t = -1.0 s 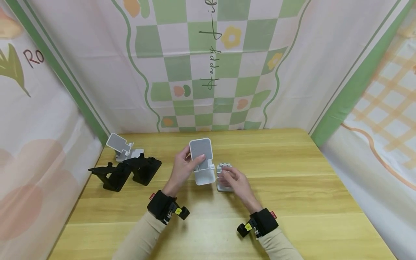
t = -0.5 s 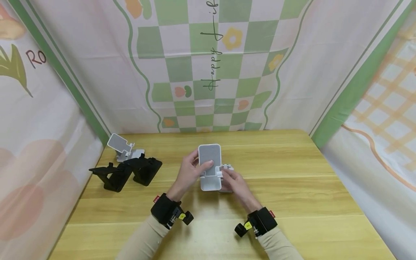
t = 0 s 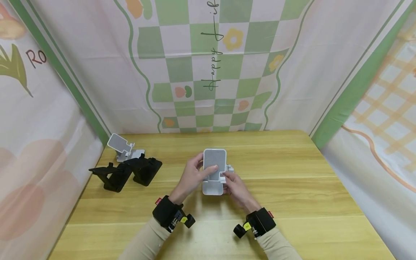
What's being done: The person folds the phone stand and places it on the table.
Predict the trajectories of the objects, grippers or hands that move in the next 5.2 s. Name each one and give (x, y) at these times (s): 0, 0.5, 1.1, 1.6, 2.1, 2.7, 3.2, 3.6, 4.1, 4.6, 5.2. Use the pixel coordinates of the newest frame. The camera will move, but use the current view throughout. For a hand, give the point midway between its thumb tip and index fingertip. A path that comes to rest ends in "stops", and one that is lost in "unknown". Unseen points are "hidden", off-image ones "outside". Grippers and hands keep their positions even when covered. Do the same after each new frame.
white folding phone stand: (214, 172) (214, 173) (214, 174) (214, 175) (214, 175) (213, 177) (212, 178) (211, 179) stops
right hand: (225, 175) (226, 176) (225, 178) (226, 179) (226, 179) (223, 180) (222, 180) stops

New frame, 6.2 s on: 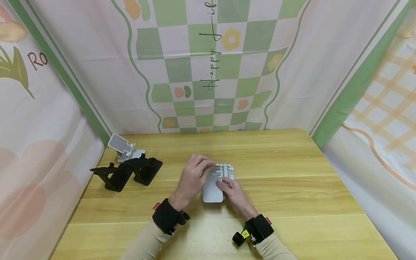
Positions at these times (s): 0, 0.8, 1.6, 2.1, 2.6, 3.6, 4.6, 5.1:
left hand: (221, 167) (224, 174) (225, 183) (224, 188) (226, 190) (222, 183) (213, 175) (213, 176)
right hand: (222, 183) (223, 181) (226, 180) (228, 178) stops

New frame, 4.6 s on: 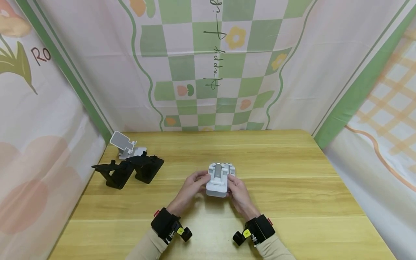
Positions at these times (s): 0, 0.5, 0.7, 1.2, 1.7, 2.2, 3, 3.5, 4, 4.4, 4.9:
white folding phone stand: (218, 180) (217, 180) (217, 180) (216, 180) (216, 181) (216, 181) (226, 178) (245, 173) (249, 176) stops
left hand: (215, 174) (215, 176) (215, 175) (216, 176) (216, 178) (216, 179) (214, 178) (205, 175) (197, 173) (180, 165) (163, 163)
right hand: (230, 177) (230, 177) (230, 176) (228, 178) (227, 178) (227, 179) (238, 172) (257, 167) (261, 169) stops

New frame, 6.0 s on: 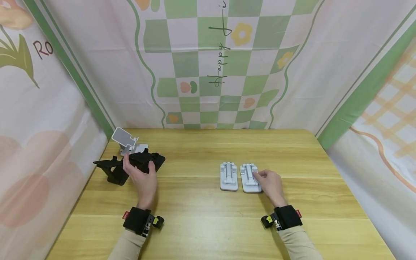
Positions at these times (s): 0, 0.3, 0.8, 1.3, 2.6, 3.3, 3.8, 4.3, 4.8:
black folding phone stand: (146, 162) (146, 162) (146, 162) (147, 163) (160, 158) (177, 160) (190, 162) (192, 167) (197, 175)
left hand: (144, 158) (140, 155) (140, 155) (142, 157) (152, 152) (169, 153) (181, 153) (183, 151) (193, 151)
right hand: (264, 176) (264, 176) (264, 176) (264, 175) (257, 165) (243, 169) (238, 168) (234, 169) (226, 174)

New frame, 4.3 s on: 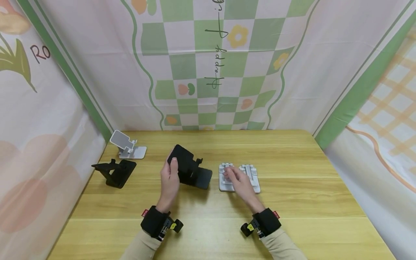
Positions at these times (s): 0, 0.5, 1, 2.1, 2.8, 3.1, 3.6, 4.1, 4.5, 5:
black folding phone stand: (190, 168) (195, 175) (200, 179) (203, 184) stops
left hand: (181, 152) (191, 153) (200, 153) (211, 159) (215, 169) stops
right hand: (232, 170) (224, 175) (221, 178) (217, 187) (218, 184) stops

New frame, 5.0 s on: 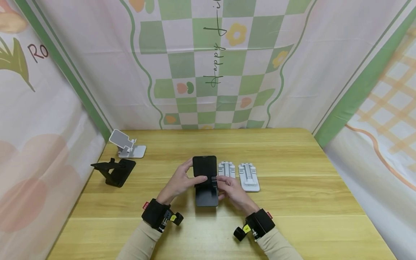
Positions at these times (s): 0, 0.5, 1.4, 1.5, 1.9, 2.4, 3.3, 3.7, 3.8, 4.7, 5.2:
left hand: (214, 170) (214, 170) (212, 170) (212, 169) (212, 169) (212, 169) (213, 165) (213, 166) (213, 166) (217, 173) (219, 177)

